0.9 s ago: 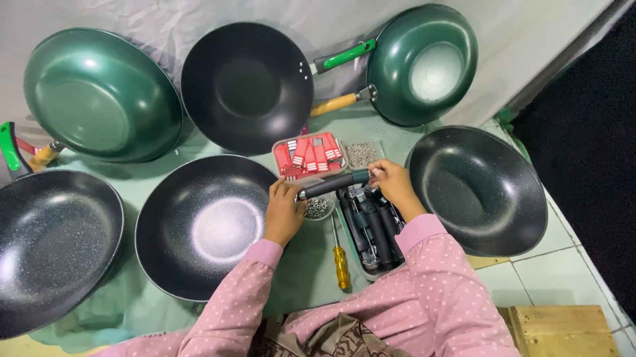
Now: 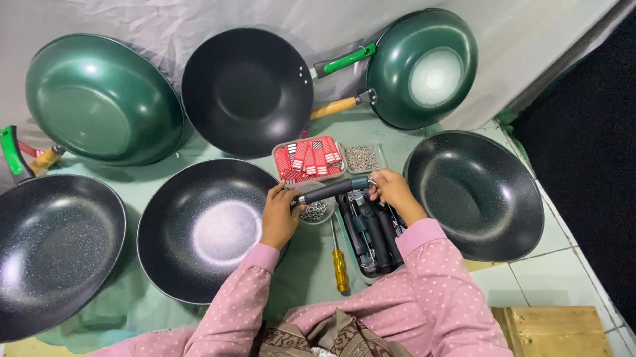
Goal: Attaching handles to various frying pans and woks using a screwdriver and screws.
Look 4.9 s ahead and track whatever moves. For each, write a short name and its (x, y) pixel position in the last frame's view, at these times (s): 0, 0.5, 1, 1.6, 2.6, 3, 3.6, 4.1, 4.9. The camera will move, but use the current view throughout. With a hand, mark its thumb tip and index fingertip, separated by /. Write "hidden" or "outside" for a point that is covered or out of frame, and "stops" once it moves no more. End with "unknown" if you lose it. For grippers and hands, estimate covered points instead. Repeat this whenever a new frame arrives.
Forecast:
right hand: (374, 174)/(369, 179) (374, 172)/(369, 177) (375, 171)/(369, 175) (372, 181)/(371, 172) stops

